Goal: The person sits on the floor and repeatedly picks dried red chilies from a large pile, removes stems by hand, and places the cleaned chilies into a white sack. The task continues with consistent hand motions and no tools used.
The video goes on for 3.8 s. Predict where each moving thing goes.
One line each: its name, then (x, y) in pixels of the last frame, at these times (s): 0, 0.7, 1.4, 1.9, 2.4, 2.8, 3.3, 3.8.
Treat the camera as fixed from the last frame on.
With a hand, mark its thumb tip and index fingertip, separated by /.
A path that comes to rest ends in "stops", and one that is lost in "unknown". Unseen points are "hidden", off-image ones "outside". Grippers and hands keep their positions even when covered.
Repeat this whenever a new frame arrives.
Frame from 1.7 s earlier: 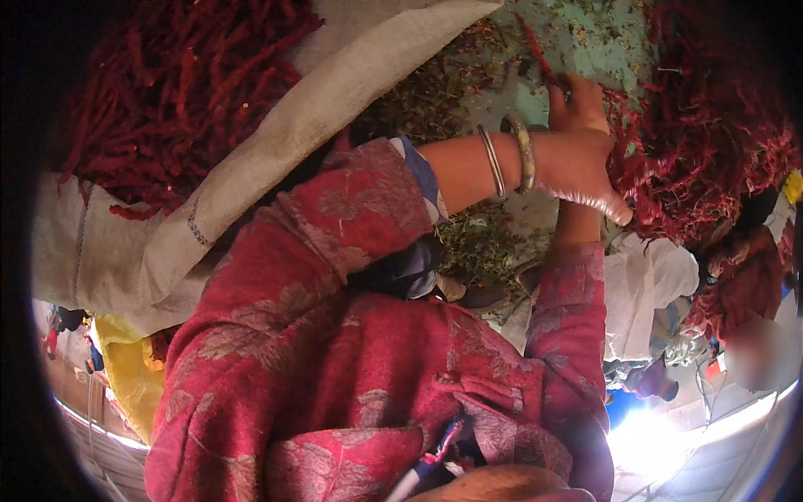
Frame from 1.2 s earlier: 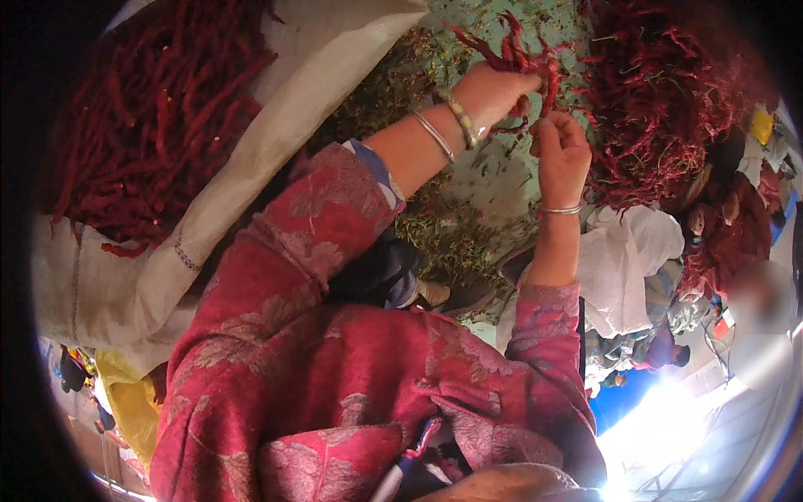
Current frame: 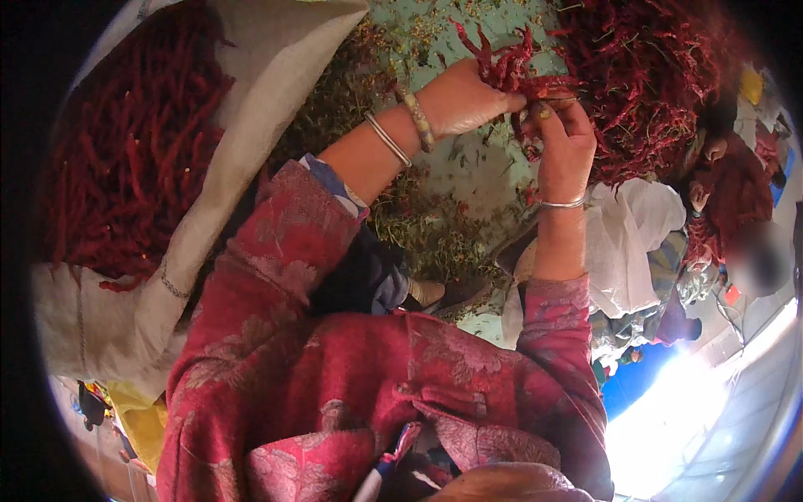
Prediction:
bunch of dried red chilies: (508, 69) (491, 57) (500, 72) (505, 74) (501, 74) (488, 80) (476, 55) (457, 32)
left hand: (524, 102)/(519, 96) (511, 79)/(511, 87) (516, 107)/(513, 114) (533, 109)/(537, 114) (511, 98)/(513, 102) (500, 110)/(501, 112) (503, 81)/(499, 87) (504, 49)/(486, 64)
right hand: (545, 104)/(541, 101) (553, 101)/(544, 99) (536, 97)/(529, 99) (557, 104)/(547, 94) (551, 130)/(546, 118) (516, 133)/(520, 115) (544, 146)/(546, 140) (548, 64)/(551, 63)

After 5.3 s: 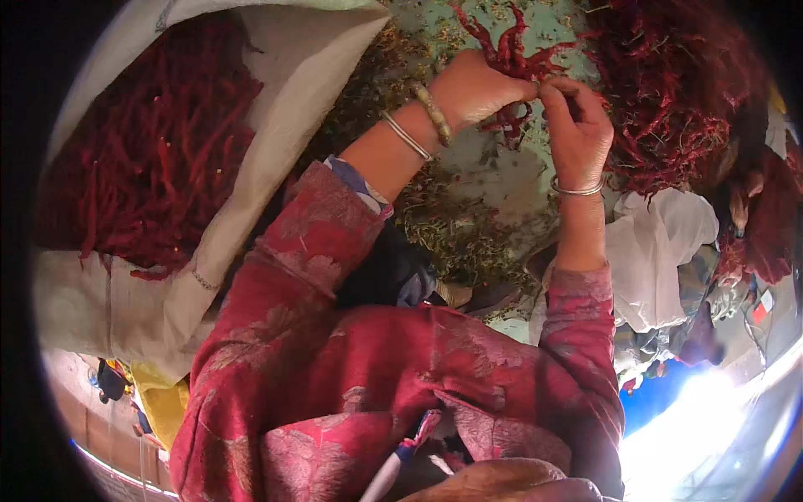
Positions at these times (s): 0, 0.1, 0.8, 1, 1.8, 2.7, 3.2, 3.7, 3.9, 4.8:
bunch of dried red chilies: (512, 63) (513, 64) (484, 23) (491, 31) (521, 63) (499, 78) (523, 76) (542, 122) (520, 76) (528, 88)
left hand: (527, 87)/(519, 85) (528, 93)/(519, 92) (527, 48)/(520, 55) (532, 63)/(524, 59) (534, 94)/(519, 93) (527, 51)/(486, 70) (537, 103)/(538, 99) (552, 167)/(531, 168) (553, 109)/(550, 102) (543, 121)/(539, 116)
right hand: (540, 91)/(542, 85) (546, 89)/(547, 85) (548, 80)/(546, 80) (529, 74)/(539, 77) (551, 74)/(548, 78) (489, 149)/(488, 135) (562, 135)/(560, 128) (586, 148)/(582, 144) (578, 140)/(585, 136) (558, 138)/(553, 138)

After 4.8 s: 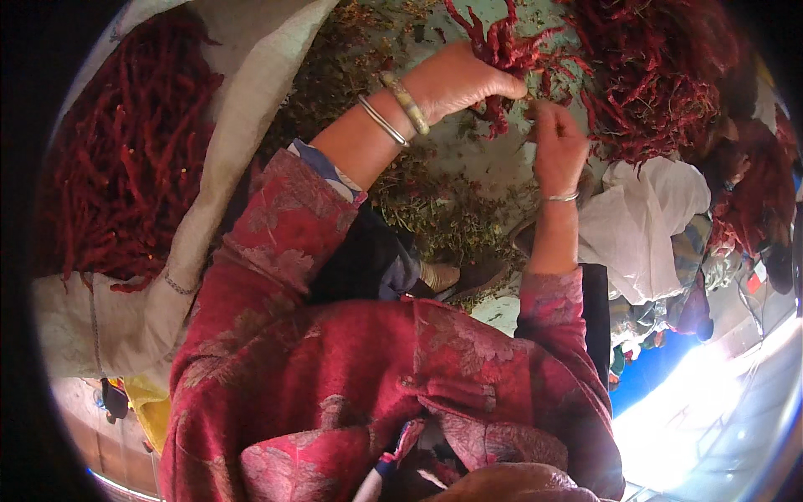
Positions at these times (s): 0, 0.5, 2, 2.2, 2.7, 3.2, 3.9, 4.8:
bunch of dried red chilies: (504, 53) (486, 39) (495, 46) (486, 39) (515, 59) (484, 42) (490, 49) (475, 36)
left hand: (522, 87)/(518, 83) (520, 74)/(511, 74) (528, 75)/(524, 66) (520, 68)/(518, 55) (525, 98)/(527, 82) (507, 47)/(512, 45) (514, 59)/(519, 60) (509, 55)/(512, 56)
right hand: (540, 106)/(535, 107) (557, 99)/(556, 98) (566, 103)/(561, 102) (579, 88)/(583, 83) (516, 118)/(511, 114) (563, 137)/(565, 142) (555, 86)/(553, 80) (541, 101)/(532, 101)

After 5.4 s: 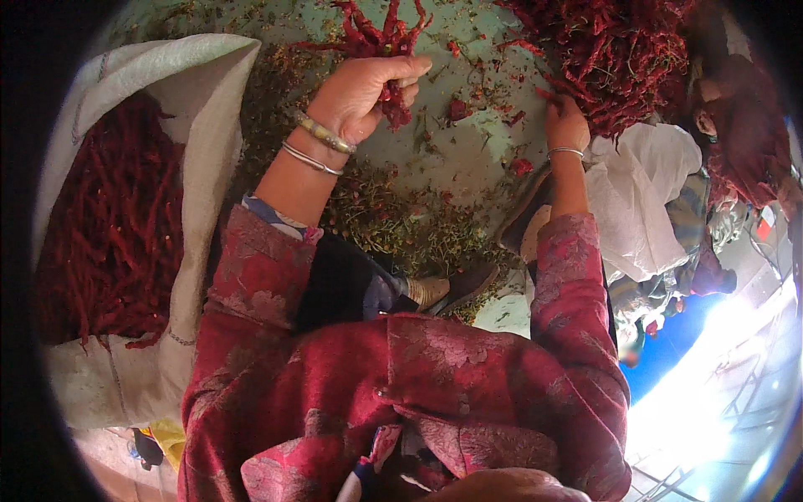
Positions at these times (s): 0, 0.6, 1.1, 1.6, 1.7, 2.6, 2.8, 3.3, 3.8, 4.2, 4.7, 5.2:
bunch of dried red chilies: (383, 48) (432, 65) (416, 62) (405, 57) (395, 58) (340, 26) (345, 21) (337, 15) (353, 21) (397, 25) (366, 20) (379, 23)
short stubby red chili: (521, 166) hidden hidden (523, 157) (512, 133) (451, 54) (451, 58) (424, 25) (440, 26) (427, 51) (410, 51) (417, 52)
left hand: (422, 59)/(422, 68) (458, 95)/(454, 79) (451, 78)/(446, 81) (418, 44)/(420, 45) (414, 47)/(413, 48) (359, 11)/(381, 21) (376, 17)/(389, 18) (376, 20)/(381, 19) (397, 28)/(395, 21) (430, 47)/(422, 37) (407, 63)/(418, 46) (404, 34)/(414, 30)
right hand: (553, 105)/(557, 100) (455, 126)/(451, 115) (494, 117)/(484, 121) (512, 163)/(528, 149) (501, 138)/(518, 120) (468, 77)/(479, 65) (453, 73)/(463, 65) (445, 52)/(453, 45) (438, 41)/(441, 37) (439, 69)/(441, 63) (443, 113)/(420, 113) (517, 174)/(510, 181)

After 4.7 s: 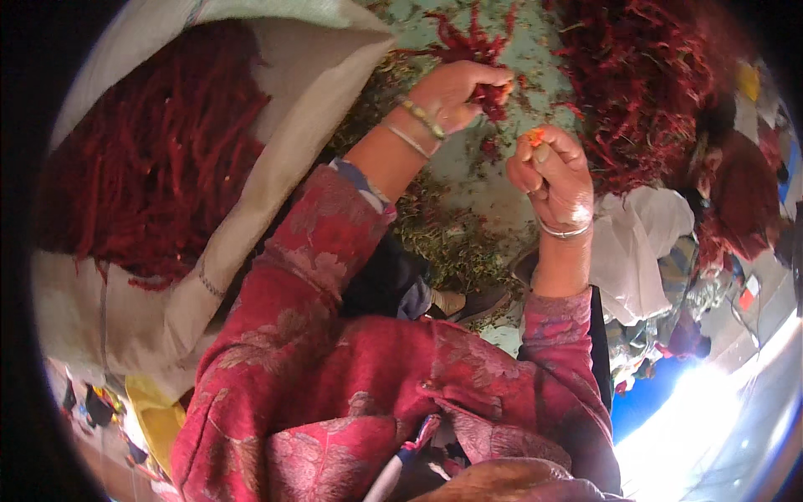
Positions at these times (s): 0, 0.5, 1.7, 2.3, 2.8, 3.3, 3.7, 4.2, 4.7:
bunch of dried red chilies: (474, 55) (483, 62) (467, 84) (439, 98) (367, 102) (67, 205) hidden hidden hidden
left hand: (497, 100)/(506, 89) (500, 77)/(506, 75) (501, 75)/(476, 92) (457, 120)/(451, 128) (409, 141)/(404, 131) (97, 202)/(59, 182) (369, 153)/(340, 137) (544, 211)/(514, 205) (568, 167)/(553, 181)
right hand: (541, 145)/(526, 140) (568, 201)/(558, 206) (646, 335)/(641, 334) (602, 246)/(595, 250) (573, 189)/(564, 192) (526, 169)/(519, 172) (519, 184)/(512, 187) (536, 217)/(522, 210) (568, 190)/(559, 191)

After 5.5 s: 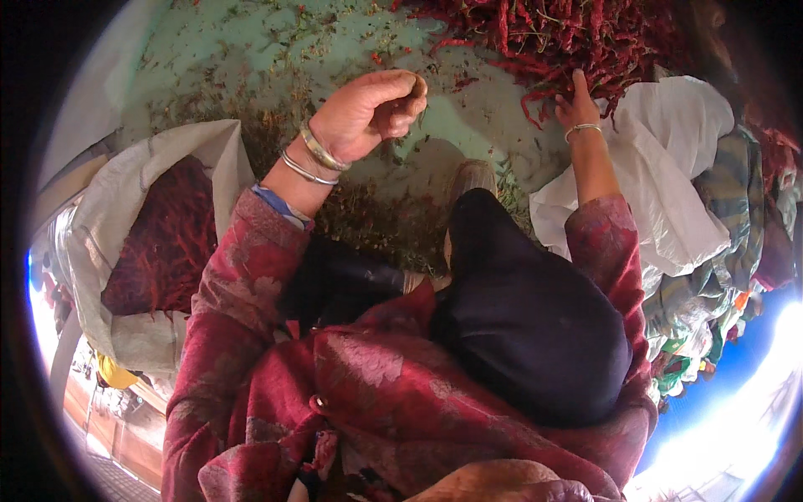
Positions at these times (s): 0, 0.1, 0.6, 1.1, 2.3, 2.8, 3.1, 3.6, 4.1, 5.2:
handful of stemmed red chilies: (555, 78) (554, 77) (407, 78) (360, 92) stops
single dried red chili: hidden hidden hidden hidden (408, 115) (403, 146) (405, 160) (363, 212) (334, 134) (325, 128)
left hand: (413, 81)/(423, 95) (417, 79)/(425, 93) (369, 82)/(384, 87) (368, 111)/(381, 118) (399, 131)/(405, 133) (412, 129)/(416, 143) (424, 134)/(423, 152) (402, 203)/(378, 215) (352, 142)/(344, 138) (375, 124)/(372, 132)
right hand: (579, 73)/(571, 84) (573, 73)/(566, 83) (408, 120)/(408, 130) (497, 98)/(500, 87) (428, 128)/(430, 118) (414, 118)/(409, 117) (432, 106)/(421, 110) (417, 142)/(417, 149) (424, 133)/(427, 144) (397, 155)/(397, 160)

